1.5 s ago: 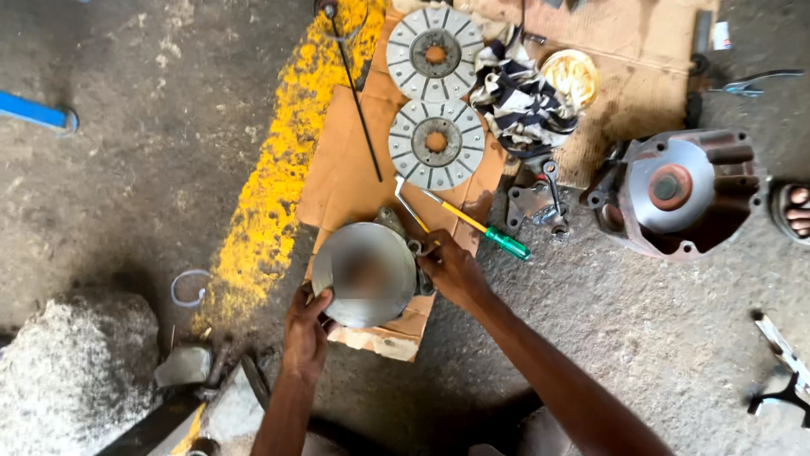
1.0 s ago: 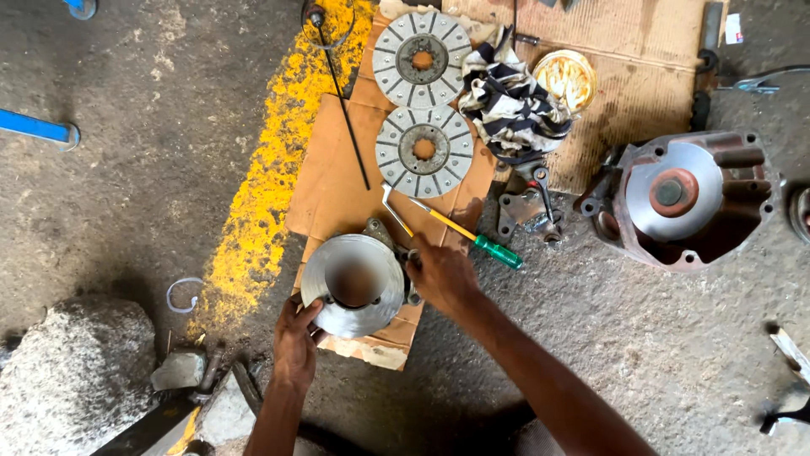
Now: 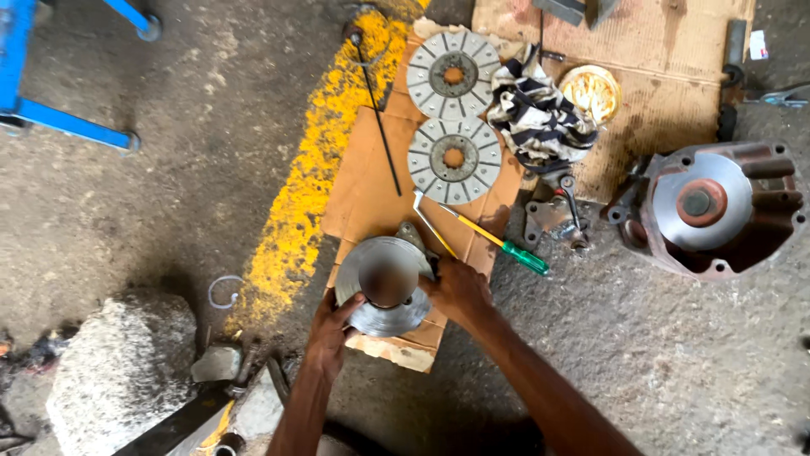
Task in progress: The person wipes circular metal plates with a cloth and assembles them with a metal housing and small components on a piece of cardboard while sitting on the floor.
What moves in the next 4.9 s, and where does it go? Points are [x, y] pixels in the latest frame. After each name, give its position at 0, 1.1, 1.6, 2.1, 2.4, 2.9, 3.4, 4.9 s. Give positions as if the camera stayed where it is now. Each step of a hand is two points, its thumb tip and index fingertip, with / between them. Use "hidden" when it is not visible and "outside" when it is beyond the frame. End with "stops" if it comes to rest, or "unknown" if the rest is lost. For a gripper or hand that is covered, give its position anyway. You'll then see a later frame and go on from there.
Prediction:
round metal brake actuator plate with links: [385, 285] [319, 296] [323, 294] [361, 266] [374, 267] [369, 269] stops
left hand: [362, 296]/[350, 278] [275, 301]/[302, 283] [277, 295]/[305, 276] [329, 272]/[321, 245] [344, 266]/[334, 250] [343, 267]/[338, 252] [341, 269]/[334, 260] [344, 277]/[337, 261]
right hand: [413, 280]/[438, 276] [411, 315]/[389, 303] [422, 302]/[398, 305] [412, 263]/[421, 270] [418, 271]/[432, 284] [381, 274]/[390, 264] [357, 281]/[358, 274] [360, 288]/[355, 277]

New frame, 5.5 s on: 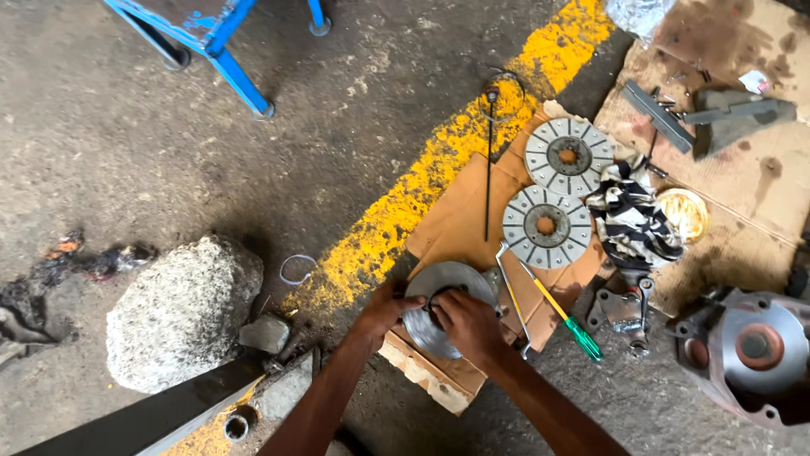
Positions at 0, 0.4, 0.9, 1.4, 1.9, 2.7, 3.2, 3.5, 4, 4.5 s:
yellow screwdriver with green handle: [562, 314] [562, 314] [556, 322] [451, 381] [442, 381] [439, 367] [433, 375] [436, 370] [424, 377] [431, 381]
left hand: [425, 299]/[412, 285] [420, 298]/[408, 288] [413, 301]/[397, 293] [408, 302]/[397, 295] [407, 299]/[382, 294] [426, 264]/[429, 240] stops
right hand: [438, 310]/[440, 303] [541, 338]/[554, 324] [546, 341]/[552, 334] [447, 385]/[443, 368] [438, 383]/[429, 392] [433, 380]/[426, 393] [430, 395]/[436, 396] [434, 388]/[445, 388] [428, 386]/[417, 402] [426, 394]/[435, 395]

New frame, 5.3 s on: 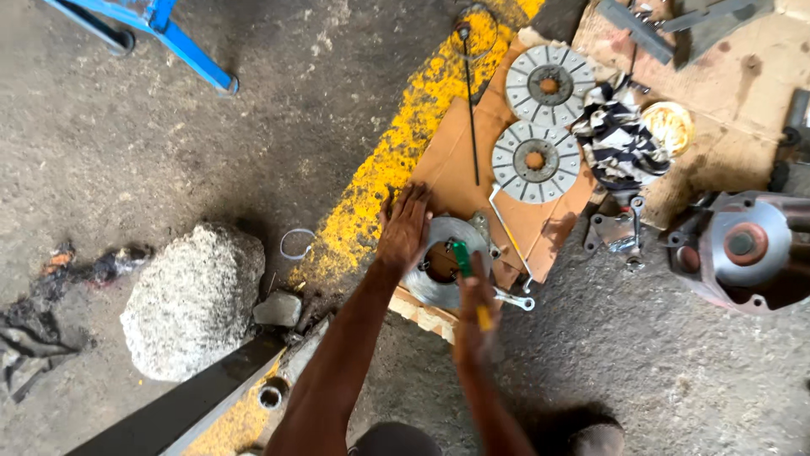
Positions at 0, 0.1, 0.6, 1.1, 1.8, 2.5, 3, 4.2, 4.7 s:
yellow screwdriver with green handle: [476, 294] [459, 304] [449, 311] [452, 307] [607, 246] stops
offset ring spanner with yellow shaft: [513, 239] [513, 239] [513, 239] [513, 239] [513, 239] [452, 308] [488, 298] [436, 324] [489, 301]
right hand: [469, 281]/[466, 261] [456, 283]/[451, 269] [470, 304]/[465, 293] [452, 300]/[448, 293] [522, 249]/[533, 243] [453, 320]/[459, 298] [475, 329]/[464, 321] [462, 331]/[456, 315] [478, 327]/[478, 307]

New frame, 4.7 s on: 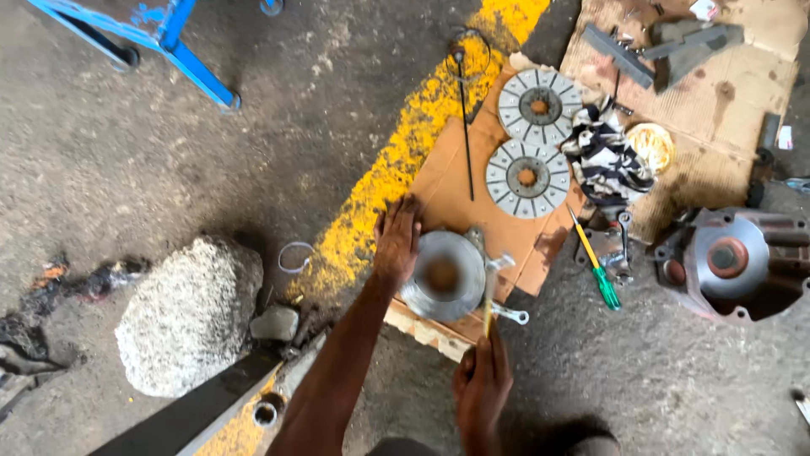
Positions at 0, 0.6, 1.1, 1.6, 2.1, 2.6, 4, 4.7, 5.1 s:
round metal brake actuator plate with links: [442, 275] [441, 274] [443, 281] [442, 275] [445, 277] [445, 280] [433, 283] [427, 284] [468, 276]
offset ring spanner with yellow shaft: [487, 319] [487, 323] [459, 332] [441, 338] [533, 247] stops
left hand: [418, 228]/[416, 207] [417, 227]/[414, 204] [417, 224]/[416, 201] [416, 223]/[416, 201] [417, 226]/[417, 204] [418, 226]/[420, 204] [433, 329]/[437, 319] [426, 316]/[419, 309] [462, 302]/[452, 291]
right hand: [477, 346]/[476, 326] [471, 344]/[471, 324] [459, 346]/[454, 332] [461, 344]/[452, 348] [530, 267]/[538, 246] [505, 297]/[508, 280] [443, 337]/[436, 301] [435, 303]/[431, 295] [470, 292]/[469, 286]

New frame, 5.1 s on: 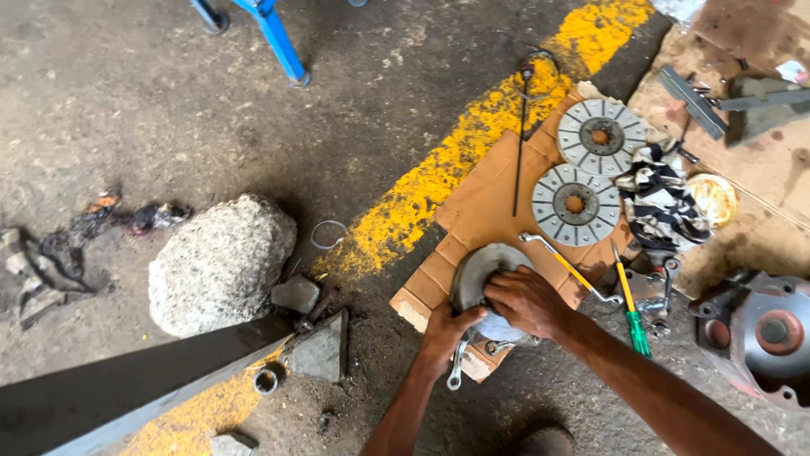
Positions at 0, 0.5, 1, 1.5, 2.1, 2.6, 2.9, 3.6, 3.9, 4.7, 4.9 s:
round metal brake actuator plate with links: [495, 290] [491, 287] [493, 288] [495, 287] [496, 285] [492, 285] [488, 272] [486, 276] [487, 277] [495, 270] [499, 266]
yellow screwdriver with green handle: [630, 303] [630, 303] [630, 303] [630, 303] [630, 303] [628, 297] [624, 312] [523, 336] [510, 333] [508, 324] [510, 323]
left hand: [485, 313]/[475, 303] [468, 292]/[461, 283] [468, 291]/[468, 290] [470, 292]/[468, 292] [472, 292]/[470, 292] [468, 295]/[465, 294] [465, 287]/[463, 288] [463, 288]/[457, 287] [463, 290]/[459, 289] [482, 231]/[480, 209] [482, 232]/[476, 207]
right hand: [493, 306]/[493, 300] [491, 296]/[488, 294] [484, 299]/[485, 292] [482, 298]/[488, 291] [484, 297]/[485, 288] [623, 306]/[637, 287] [612, 314]/[631, 298] [521, 327]/[507, 325] [505, 333]/[501, 335] [505, 334]/[519, 344] [508, 333]/[514, 337]

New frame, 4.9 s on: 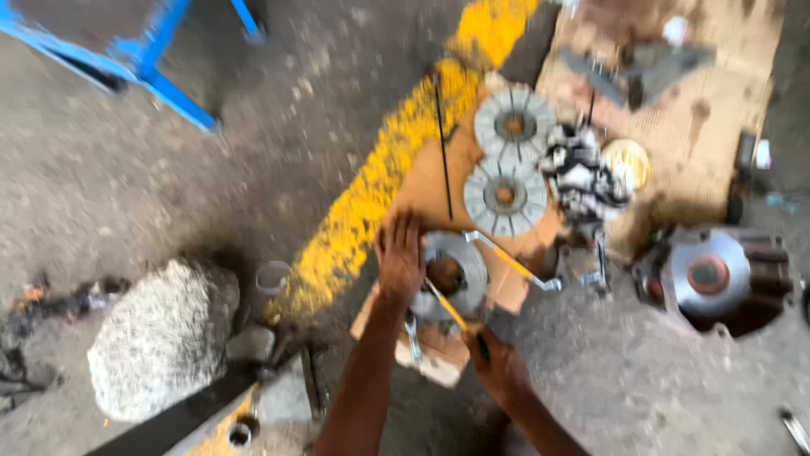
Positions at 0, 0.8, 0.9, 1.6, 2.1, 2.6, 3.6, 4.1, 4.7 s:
round metal brake actuator plate with links: [445, 275] [442, 283] [442, 280] [438, 281] [442, 283] [442, 284] [438, 287] [440, 286] [428, 288]
yellow screwdriver with green handle: [466, 329] [459, 344] [459, 339] [533, 315] [504, 314] [485, 335] [504, 329] [551, 324] [482, 336]
left hand: [422, 244]/[412, 221] [418, 242]/[409, 220] [418, 242]/[410, 220] [414, 243]/[408, 222] [417, 246]/[414, 228] [419, 244]/[416, 223] [414, 248]/[410, 226] [422, 248]/[418, 227] [423, 352]/[422, 345]
right hand: [466, 339]/[474, 341] [454, 349]/[464, 358] [454, 350]/[463, 355] [508, 317]/[502, 314] [480, 306]/[494, 292] [472, 319]/[471, 307] [492, 317]/[489, 299] [530, 307]/[519, 302] [451, 330]/[460, 320]

